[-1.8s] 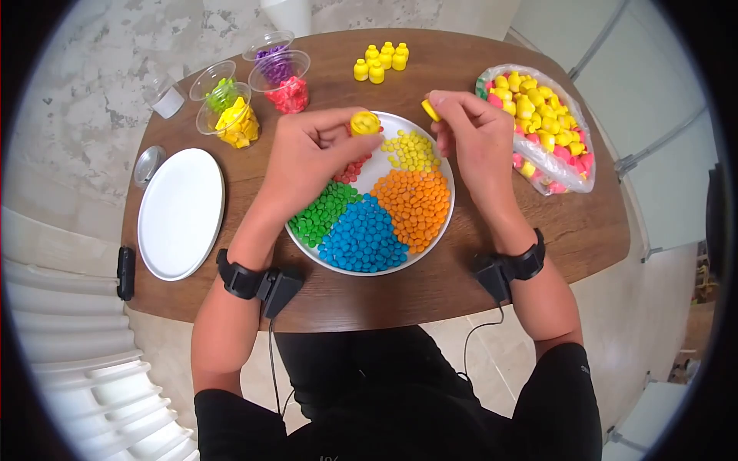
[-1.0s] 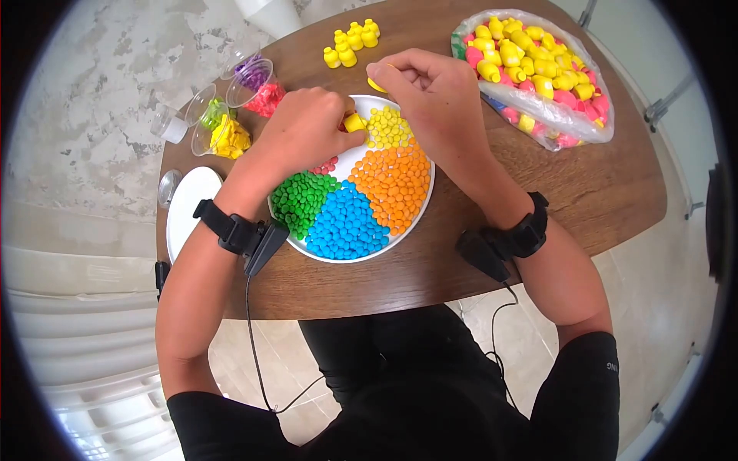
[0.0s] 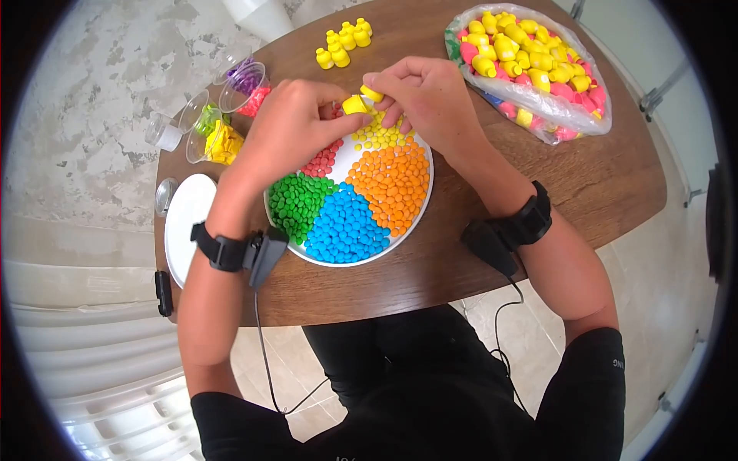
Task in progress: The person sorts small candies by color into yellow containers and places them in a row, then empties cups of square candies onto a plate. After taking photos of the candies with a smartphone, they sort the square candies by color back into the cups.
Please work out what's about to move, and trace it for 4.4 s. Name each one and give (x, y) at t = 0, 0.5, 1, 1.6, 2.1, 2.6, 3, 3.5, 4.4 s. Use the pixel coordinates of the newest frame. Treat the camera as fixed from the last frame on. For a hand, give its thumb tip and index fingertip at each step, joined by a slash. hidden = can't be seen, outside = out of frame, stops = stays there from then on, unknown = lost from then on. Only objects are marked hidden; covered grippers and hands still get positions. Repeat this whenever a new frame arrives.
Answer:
small yellow container: (354, 106) (341, 126) (332, 144) (369, 80) (549, 36) hidden hidden hidden hidden
yellow container lid: (371, 93) (346, 116) (344, 116) (374, 77) hidden hidden hidden hidden hidden
small yellow container: (361, 38) (361, 38) (361, 38) (361, 38) (361, 38) (361, 38) (361, 38) (361, 38) (391, 114)
yellow container lid: (359, 31) (359, 31) (359, 31) (359, 31) (359, 31) (359, 31) (359, 31) (359, 31) (353, 117)
left hand: (360, 122)/(333, 125) (347, 136)/(337, 140) (349, 150)/(329, 148) (332, 141)/(324, 105) (308, 132)/(301, 98) (302, 122)/(284, 112) (298, 123)/(284, 118) (312, 128)/(299, 122) (351, 148)/(344, 135)
right hand: (367, 80)/(376, 91) (339, 107)/(350, 117) (324, 126)/(344, 133) (362, 101)/(380, 74) (546, 40)/(558, 33) (547, 25)/(561, 30) (364, 35)/(364, 19) (365, 51)/(374, 37) (341, 137)/(345, 121)

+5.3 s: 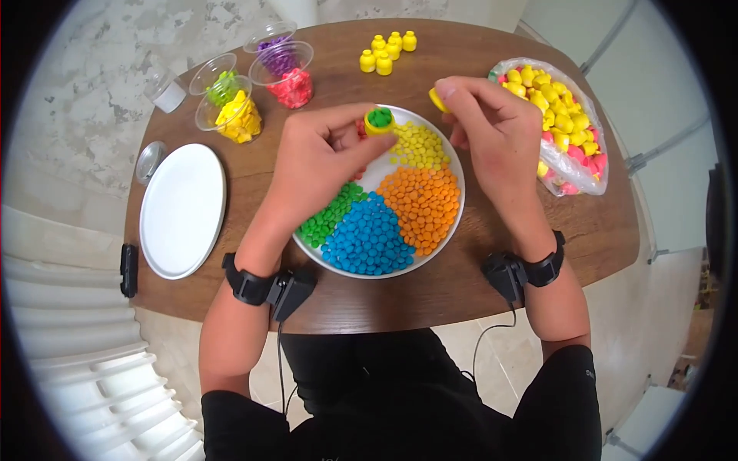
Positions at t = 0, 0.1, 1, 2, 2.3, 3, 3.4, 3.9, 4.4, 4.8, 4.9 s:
small yellow container: (379, 122) (355, 107) (277, 195) (282, 199) (283, 197) (282, 212) (272, 189) (278, 206) (276, 195) (417, 143) (452, 134)
yellow container lid: (438, 99) (443, 96) (415, 119) (409, 125) (409, 126) (403, 127) (403, 128) (402, 129) (404, 129) (412, 143) (437, 130)
left hand: (386, 141)/(383, 116) (370, 124)/(365, 105) (274, 212)/(274, 189) (277, 214)/(268, 194) (279, 212)/(269, 193) (287, 230)/(269, 210) (284, 211)/(267, 196) (288, 227)/(272, 209) (286, 219)/(268, 199) (405, 178)/(370, 171) (428, 166)/(394, 154)
right hand: (438, 90)/(434, 93) (439, 90)/(444, 88) (403, 126)/(411, 122) (396, 136)/(407, 130) (398, 137)/(407, 130) (395, 139)/(402, 131) (396, 139)/(407, 136) (395, 139)/(402, 131) (393, 142)/(402, 137) (400, 130)/(392, 129) (423, 115)/(416, 115)

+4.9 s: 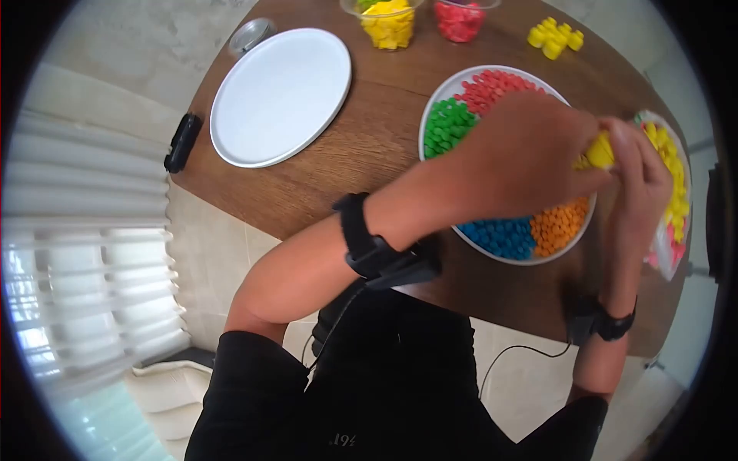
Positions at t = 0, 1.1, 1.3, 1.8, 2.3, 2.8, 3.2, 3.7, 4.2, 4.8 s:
small yellow container: (597, 152) (679, 182) (685, 185) hidden hidden hidden hidden hidden hidden hidden
small yellow container: (552, 50) (552, 50) (552, 50) (552, 50) (550, 49) (557, 61) (560, 75) (569, 135) (573, 147) (567, 130)
yellow container lid: (558, 43) (558, 43) (558, 43) (556, 42) (555, 41) (563, 56) (576, 68) (584, 125) (586, 132) (611, 135)

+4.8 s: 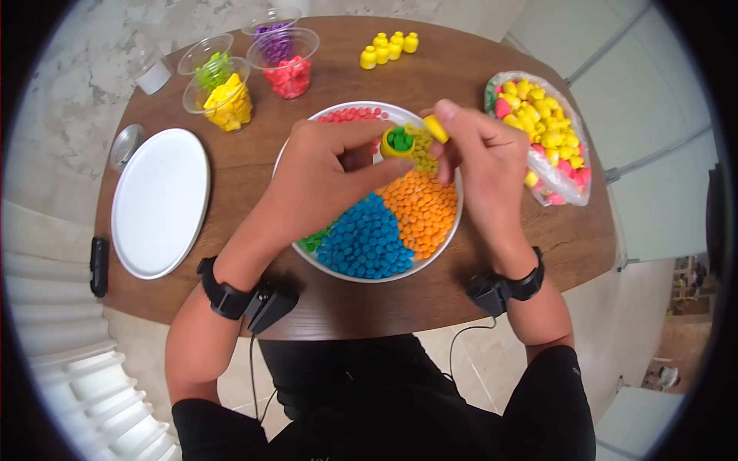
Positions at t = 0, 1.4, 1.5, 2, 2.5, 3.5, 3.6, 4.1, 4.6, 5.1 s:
small yellow container: (398, 143) (276, 192) (274, 191) (275, 190) (290, 190) (302, 187) (301, 183) (302, 175) (301, 168) (283, 176)
yellow container lid: (436, 128) (425, 149) (421, 147) (397, 153) (395, 165) (377, 179) (364, 191) (405, 169) (417, 152) (411, 152)
left hand: (391, 167)/(393, 143) (274, 207)/(265, 183) (273, 207)/(263, 181) (275, 210)/(267, 179) (285, 209)/(277, 179) (301, 205)/(287, 178) (302, 203)/(289, 176) (299, 197)/(293, 170) (297, 186)/(287, 162) (286, 199)/(272, 178)
right hand: (437, 108)/(423, 131) (408, 149)/(410, 147) (406, 148)/(406, 142) (388, 158)/(393, 150) (383, 168)/(390, 162) (358, 190)/(362, 183) (347, 201)/(351, 192) (375, 170)/(395, 175) (398, 156)/(405, 158) (393, 155)/(409, 156)

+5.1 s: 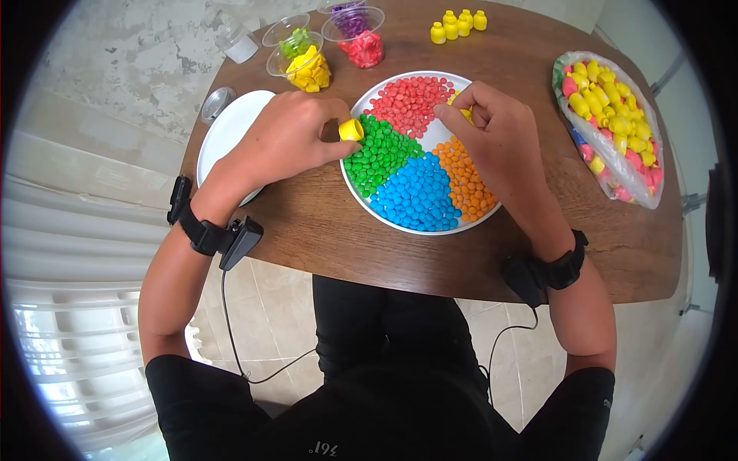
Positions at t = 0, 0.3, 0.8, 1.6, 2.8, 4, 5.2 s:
small yellow container: (351, 130) (354, 140) (437, 104) (443, 105) (630, 109) hidden hidden
yellow container lid: (464, 113) (459, 110) (453, 95) (453, 93) hidden hidden hidden
small yellow container: (438, 35) (438, 35) (438, 35) (438, 35) (438, 35) (432, 43) (444, 95)
yellow container lid: (438, 27) (438, 27) (438, 27) (438, 27) (438, 27) (437, 37) (445, 77)
left hand: (349, 147)/(338, 129) (354, 157)/(345, 135) (442, 124)/(436, 104) (448, 126)/(440, 106) (356, 38)/(343, 64) (393, 71)/(366, 75) (444, 110)/(444, 99)
right hand: (444, 113)/(462, 117) (446, 116)/(462, 108) (447, 96)/(446, 90) (444, 96)/(445, 90) (624, 91)/(630, 98) (426, 39)/(436, 25) (440, 110)/(422, 51)

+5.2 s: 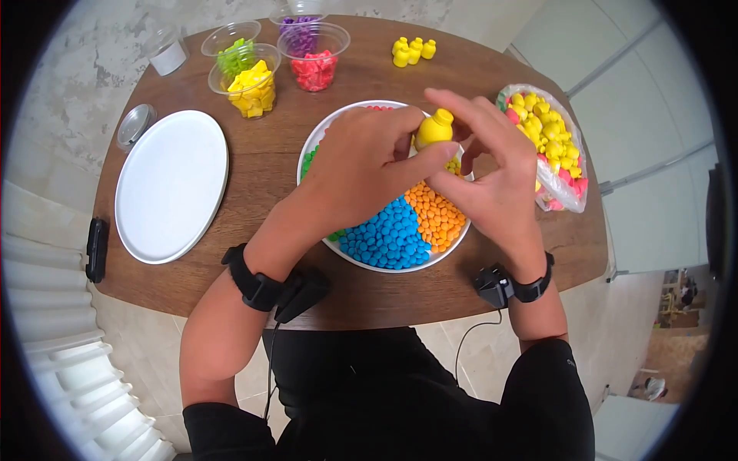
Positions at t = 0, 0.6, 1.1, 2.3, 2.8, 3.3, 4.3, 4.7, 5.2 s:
small yellow container: (432, 136) (444, 149) (445, 149) (426, 136) (414, 124) (401, 110) (376, 110) (381, 119) (384, 123)
yellow container lid: (441, 120) (450, 137) (463, 135) (471, 111) (478, 103) (461, 114) (429, 137) (435, 126) (428, 120)
left hand: (434, 152)/(429, 139) (449, 171)/(425, 163) (447, 170)/(434, 150) (413, 143)/(401, 122) (415, 122)/(424, 108) (398, 122)/(367, 119) (384, 123)/(361, 118) (391, 132)/(373, 118) (390, 138)/(373, 119)
right hand: (438, 154)/(435, 94) (454, 133)/(447, 134) (469, 118)/(448, 130) (474, 109)/(473, 122) (476, 106)/(470, 109) (455, 128)/(466, 134) (430, 137)/(436, 131) (434, 131)/(440, 123) (429, 121)/(434, 112)

